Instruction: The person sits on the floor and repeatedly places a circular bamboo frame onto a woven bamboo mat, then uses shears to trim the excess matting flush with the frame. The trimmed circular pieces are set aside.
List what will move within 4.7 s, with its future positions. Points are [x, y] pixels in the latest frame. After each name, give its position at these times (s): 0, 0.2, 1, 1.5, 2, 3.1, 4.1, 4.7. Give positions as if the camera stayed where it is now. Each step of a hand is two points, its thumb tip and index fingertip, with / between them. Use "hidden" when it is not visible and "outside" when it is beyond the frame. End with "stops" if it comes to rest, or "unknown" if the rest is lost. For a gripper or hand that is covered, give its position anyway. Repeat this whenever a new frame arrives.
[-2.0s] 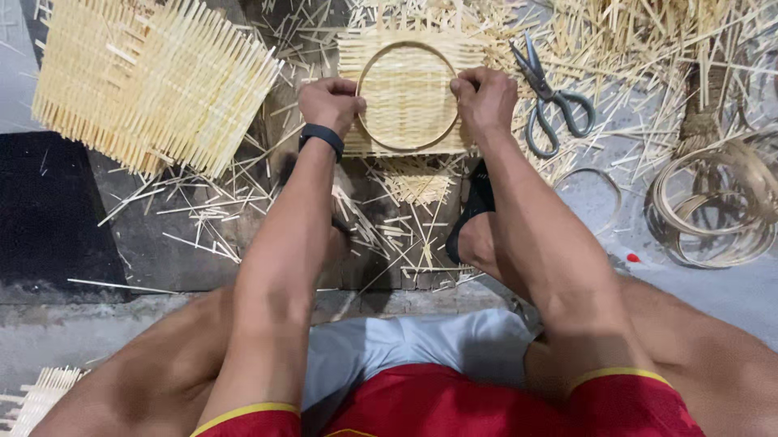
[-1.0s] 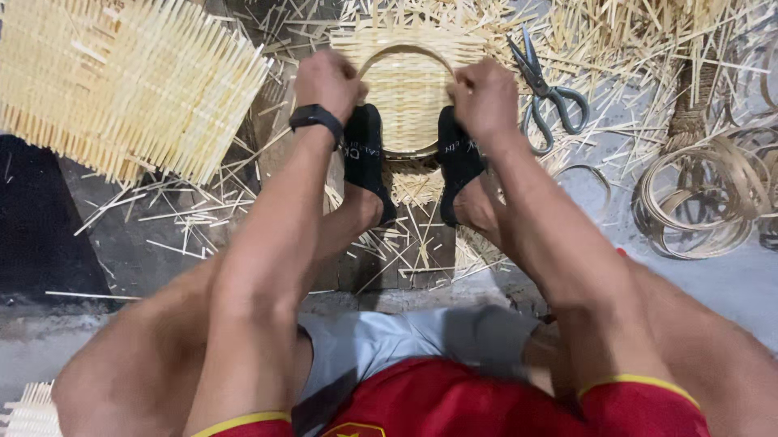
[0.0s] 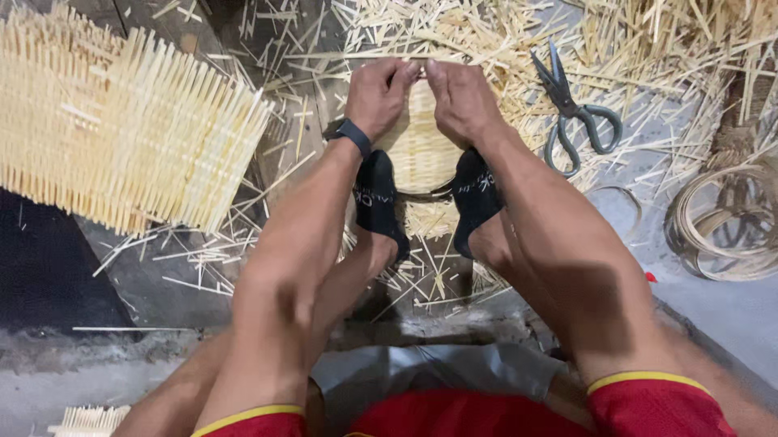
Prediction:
metal shears: [571, 112] [571, 112] [560, 105] [553, 167] [494, 127] [488, 110] [502, 106] [488, 107]
left hand: [414, 67]/[410, 75] [414, 64]/[412, 65] [430, 167]/[445, 131] [447, 150]/[440, 87] [452, 136]/[401, 88] [439, 167]/[434, 95] [439, 152]/[417, 88] [439, 161]/[439, 102]
right hand: [429, 66]/[432, 93] [431, 57]/[432, 84] [554, 142]/[588, 109] [535, 181]/[561, 171] [499, 151]/[528, 138] [513, 127]/[529, 124] [518, 132]/[541, 116] [506, 132]/[530, 113]

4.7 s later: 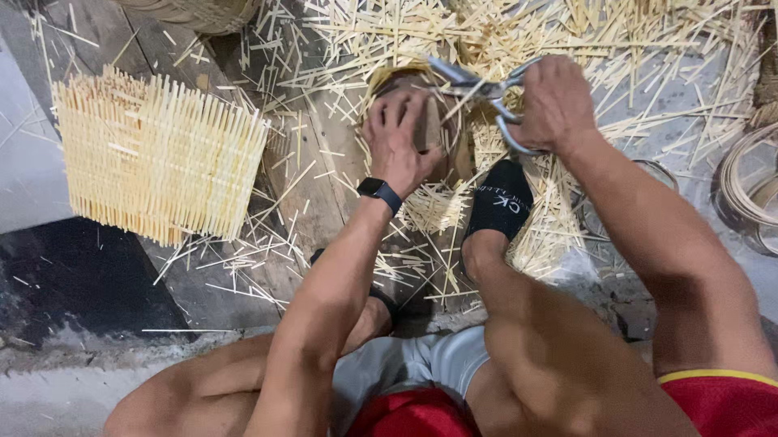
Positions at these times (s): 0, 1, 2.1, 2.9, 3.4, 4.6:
circular bamboo frame: [413, 119] [413, 121] [409, 125] [415, 121] [410, 119] [434, 128]
metal shears: [489, 92] [493, 93] [492, 100] [559, 88] outside [586, 29]
round wooden block with square handle: [416, 120] [413, 123] [411, 125] [416, 125] [408, 120] [434, 131]
left hand: [435, 151]/[423, 92] [423, 158]/[415, 88] [418, 158]/[398, 80] [427, 146]/[407, 97] [388, 96]/[367, 89] [396, 129]/[389, 127]
right hand: [512, 114]/[536, 91] [515, 113]/[538, 94] [525, 111]/[533, 102] [558, 124]/[589, 118] [613, 8]/[634, 12] [473, 140]/[472, 138]

